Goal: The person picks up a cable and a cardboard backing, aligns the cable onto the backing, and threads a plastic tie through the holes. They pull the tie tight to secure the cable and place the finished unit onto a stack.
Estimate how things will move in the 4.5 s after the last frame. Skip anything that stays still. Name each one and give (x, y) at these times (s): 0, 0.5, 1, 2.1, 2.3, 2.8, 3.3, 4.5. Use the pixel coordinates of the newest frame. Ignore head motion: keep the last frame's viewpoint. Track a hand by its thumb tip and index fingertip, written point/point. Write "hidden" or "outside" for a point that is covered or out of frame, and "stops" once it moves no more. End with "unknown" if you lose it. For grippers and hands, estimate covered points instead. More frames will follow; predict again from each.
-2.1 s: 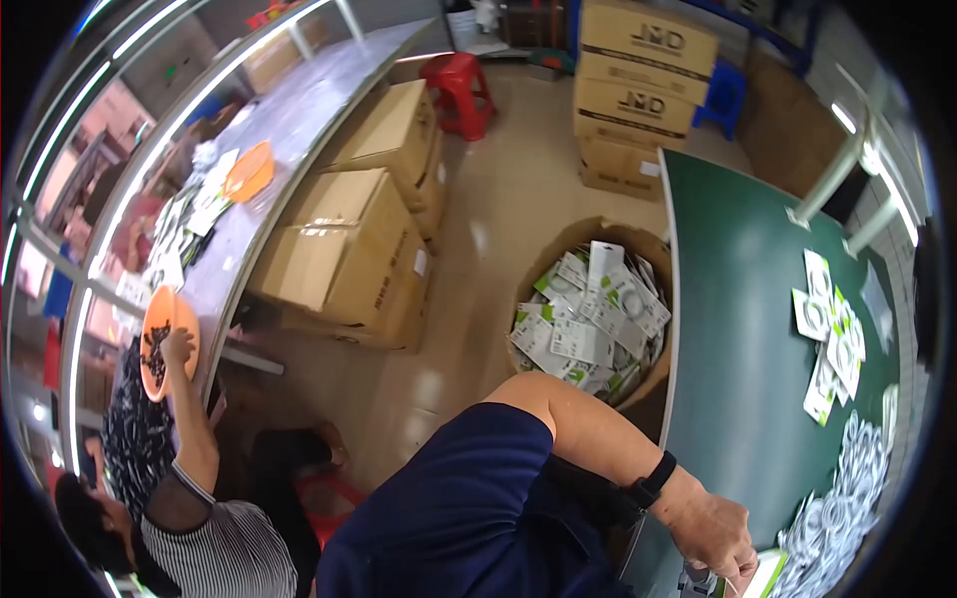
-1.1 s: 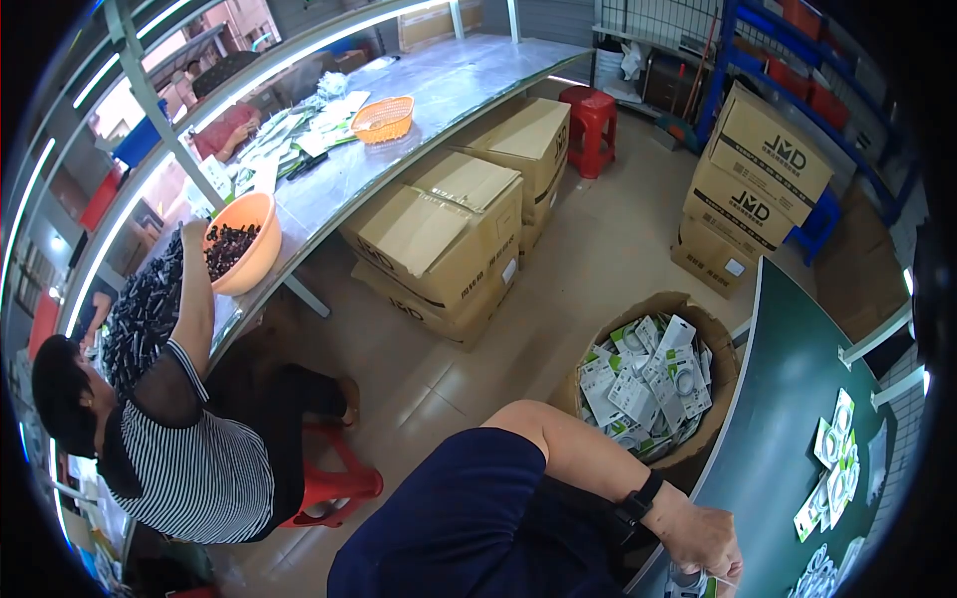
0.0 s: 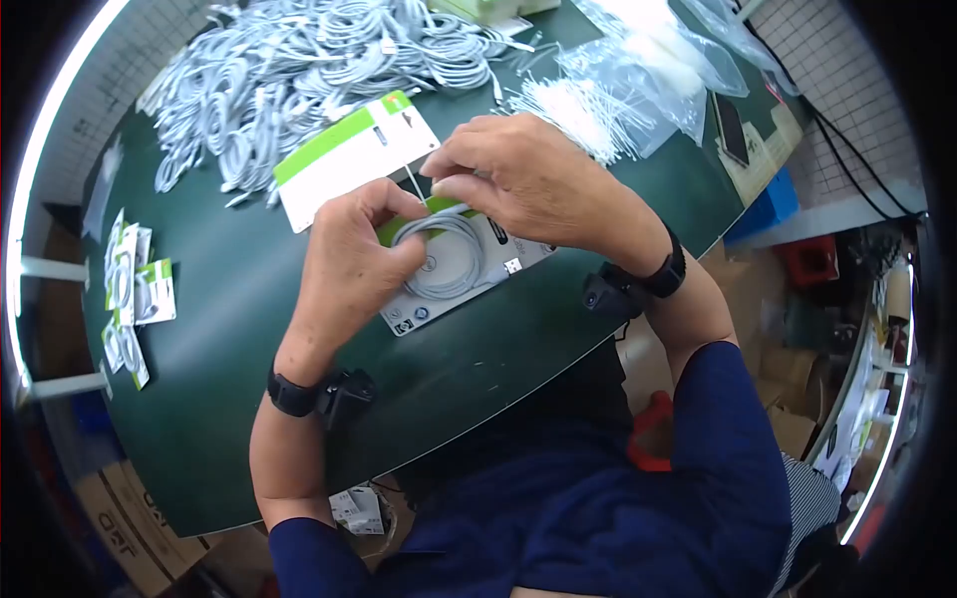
green and white backing card: (467, 257) (467, 246) (469, 251) (476, 258) (476, 256) (454, 252) (451, 248) (442, 237)
coiled white USB cable: (443, 256) (454, 242) (459, 243) (464, 253) (464, 251) (444, 248) (439, 250) (430, 239)
white plastic zip tie: (417, 185) (434, 168) (438, 192) (436, 173) (438, 162) (406, 138) (460, 242) (438, 210)
left hand: (416, 239)/(422, 217) (429, 226)/(427, 214) (440, 222)/(438, 210) (440, 236)/(440, 227) (441, 234)/(442, 225) (418, 226)/(419, 198) (415, 224)/(422, 206) (399, 223)/(411, 203)
right hand: (448, 179)/(440, 166) (439, 192)/(438, 184) (439, 187)/(446, 181) (441, 185)/(444, 178) (442, 187)/(443, 176) (420, 165)/(407, 153) (452, 220)/(417, 216) (449, 221)/(453, 223)

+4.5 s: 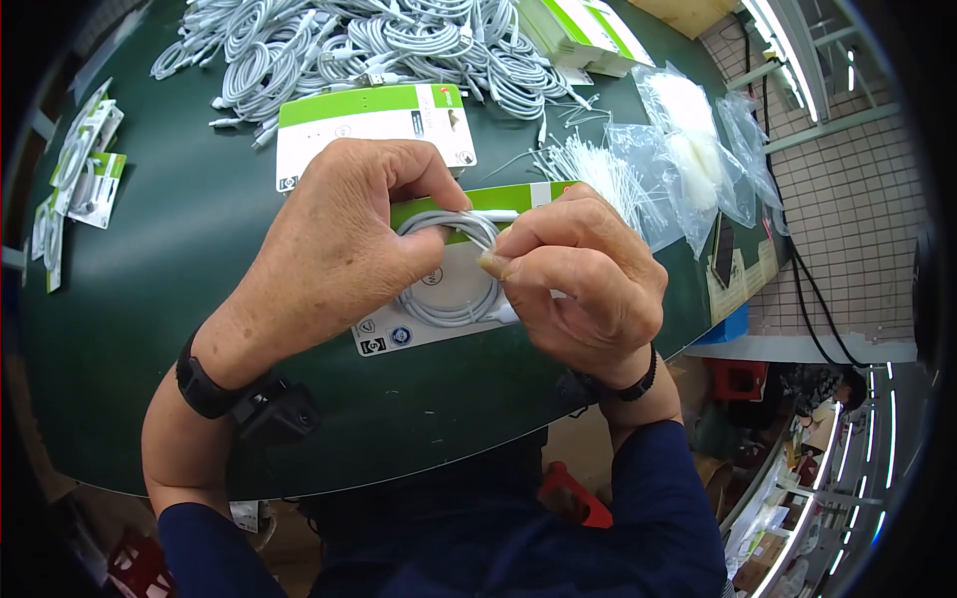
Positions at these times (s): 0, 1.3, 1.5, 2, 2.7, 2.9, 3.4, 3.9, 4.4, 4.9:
green and white backing card: (464, 272) (462, 276) (468, 284) (512, 264) (528, 272) (524, 278) (515, 304) (511, 298) (529, 289) (471, 161)
coiled white USB cable: (449, 269) (446, 275) (453, 282) (468, 272) (479, 282) (477, 287) (475, 307) (490, 299) (509, 294) (443, 196)
white plastic zip tie: (490, 247) (476, 242) (469, 243) (462, 235) (468, 253) (466, 257) (482, 217) (474, 237) (473, 228) hidden
left hand: (420, 236)/(442, 218) (419, 241)/(443, 223) (429, 249)/(451, 232) (423, 245)/(463, 219) (443, 248)/(478, 217) (447, 254)/(480, 225) (463, 295)/(508, 256) (468, 311)/(492, 274) (459, 294)/(516, 266) (416, 165)/(413, 113)
right hand: (491, 262)/(511, 272) (482, 252)/(495, 262) (483, 266)/(485, 274) (599, 141)/(601, 131) (506, 288)/(483, 231) (492, 280)/(486, 235) (497, 215)/(500, 206) (498, 216)/(495, 214) (490, 216)/(475, 215) (546, 167)/(501, 132)

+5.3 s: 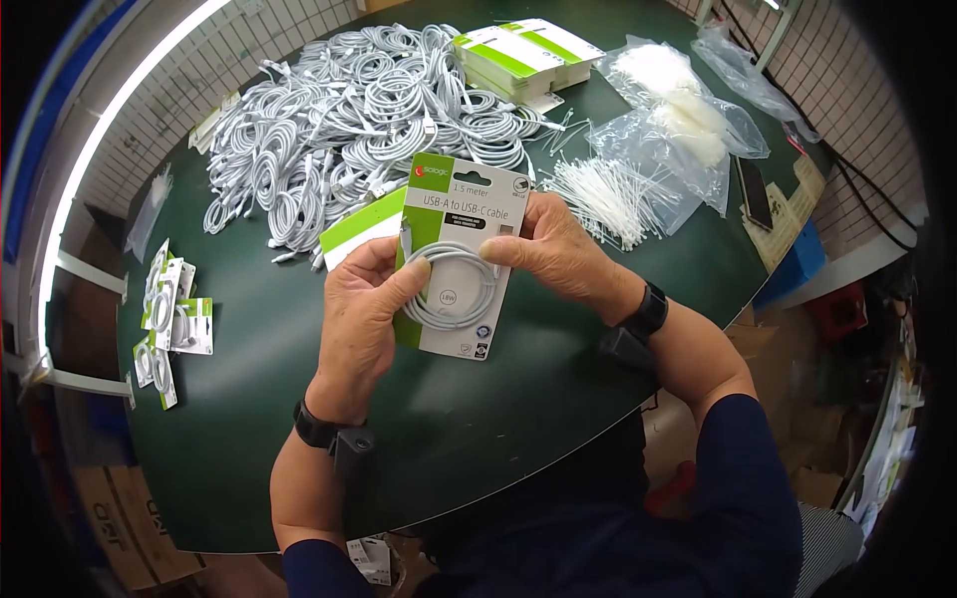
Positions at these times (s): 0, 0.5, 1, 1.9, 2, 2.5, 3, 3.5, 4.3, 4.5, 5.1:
green and white backing card: (461, 257) (456, 248) (454, 260) (451, 279) (458, 263) (451, 240) (464, 281) (474, 300) (445, 259) (448, 261) (461, 276)
coiled white USB cable: (450, 286) (442, 282) (445, 292) (454, 307) (451, 300) (432, 260) (469, 280) (463, 305) (448, 260) (454, 265) (467, 282)
left hand: (425, 264)/(423, 231) (435, 264)/(413, 211) (436, 266)/(433, 248) (452, 280)/(448, 267) (445, 275)/(438, 244) (404, 259)/(380, 241) (443, 289)/(442, 274) (445, 290)/(460, 268) (429, 257)/(416, 229) (436, 259)/(429, 230) (459, 270)/(431, 231)
right hand: (478, 252)/(463, 225) (462, 272)/(452, 230) (458, 283)/(450, 245) (472, 275)/(455, 230) (469, 269)/(454, 223) (483, 217)/(484, 171) (467, 284)/(440, 245) (467, 275)/(446, 238) (471, 260)/(457, 203) (470, 257)/(456, 218) (468, 259)/(460, 238)

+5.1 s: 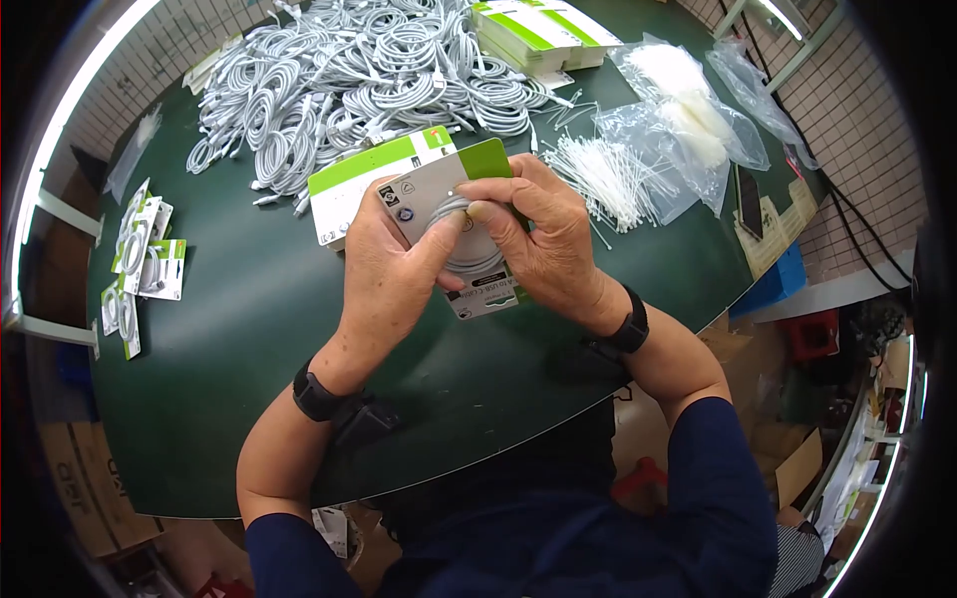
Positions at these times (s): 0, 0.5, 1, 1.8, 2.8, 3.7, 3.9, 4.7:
green and white backing card: (461, 227) (463, 227) (468, 228) (421, 175) (397, 176) (414, 171) (404, 168) (403, 180)
coiled white USB cable: (467, 235) (467, 236) (469, 234) (429, 192) (423, 171) hidden hidden hidden
white plastic zip tie: hidden hidden hidden hidden hidden (544, 140) (537, 133) (535, 189)
left hand: (460, 220)/(432, 179) (456, 219)/(426, 167) (447, 218)/(441, 176) (394, 187)/(386, 156) (389, 194)/(389, 152) (422, 202)/(402, 162) (423, 201)/(392, 174) (423, 213)/(401, 204)
right hand: (471, 210)/(466, 187) (472, 213)/(467, 191) (475, 208)/(473, 186) (556, 148)/(562, 137) (577, 169)/(573, 170) (555, 137)/(556, 136) (544, 132)/(547, 128) (531, 180)/(540, 175)

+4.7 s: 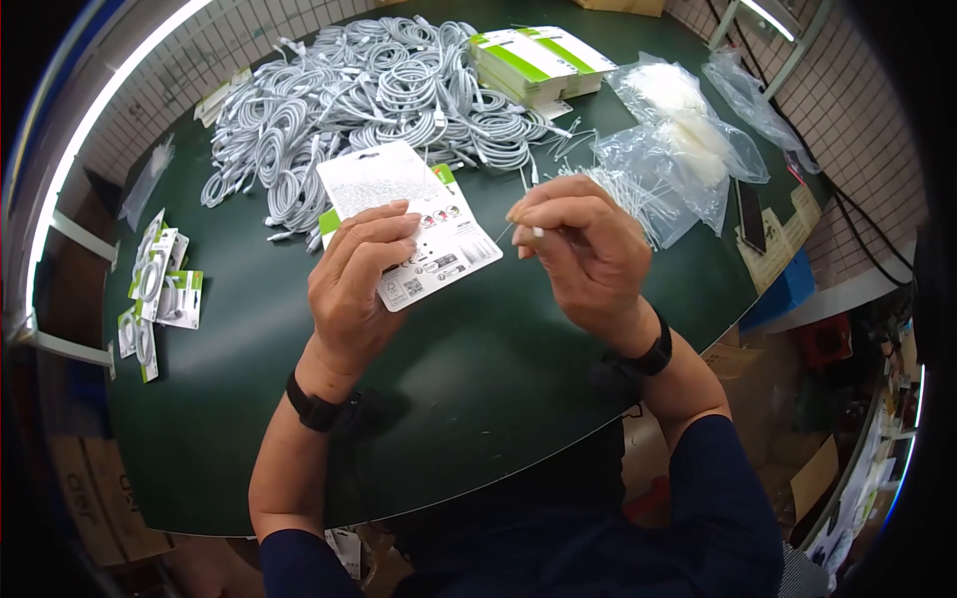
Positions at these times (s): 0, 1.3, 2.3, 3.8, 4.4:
green and white backing card: (407, 224) (406, 228) (529, 362) (457, 272) (453, 274)
white plastic zip tie: hidden (389, 178) (427, 284) hidden hidden
white plastic zip tie: (526, 232) (505, 266) (552, 303) (478, 291) (497, 295)
left hand: (426, 254)/(405, 248) (447, 276)/(418, 267) (519, 358)/(513, 347) (441, 264)/(435, 222) (434, 258)/(428, 217)
right hand: (522, 223)/(530, 219) (499, 274)/(497, 261) (539, 340)/(532, 320) (473, 283)/(480, 286) (478, 308)/(503, 296)

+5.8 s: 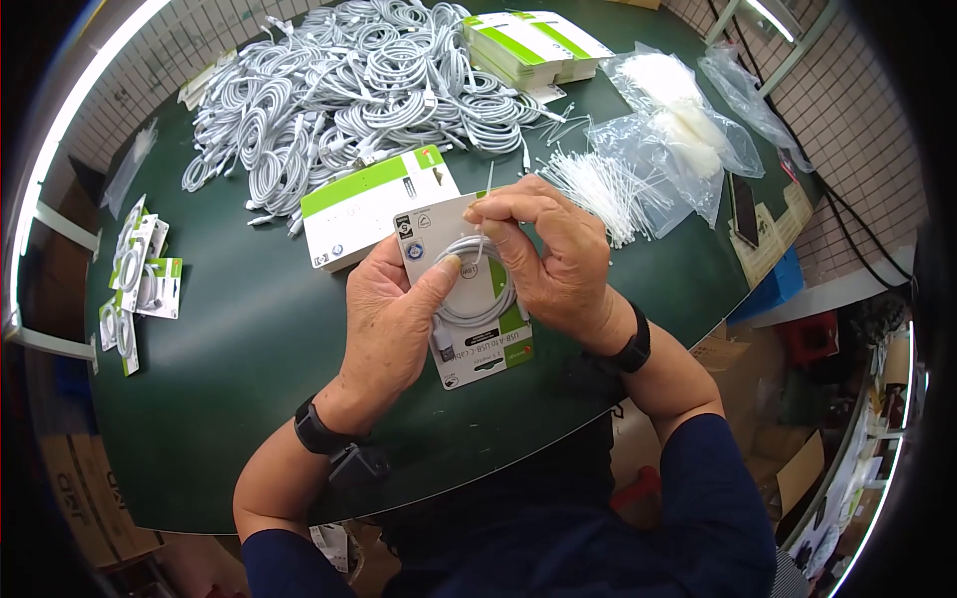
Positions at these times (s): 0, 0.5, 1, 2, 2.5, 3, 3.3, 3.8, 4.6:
white plastic zip tie: (481, 224) (465, 256) (467, 258) (465, 265) (466, 266) (478, 262) (469, 265) stops
right hand: (478, 226)/(485, 213) (480, 260)/(463, 252) (479, 259)/(465, 249) (474, 256)/(463, 250) (476, 254)/(464, 251) (479, 246)/(466, 239) (481, 248)/(470, 245) (472, 250)/(468, 236) (505, 222)/(497, 194)

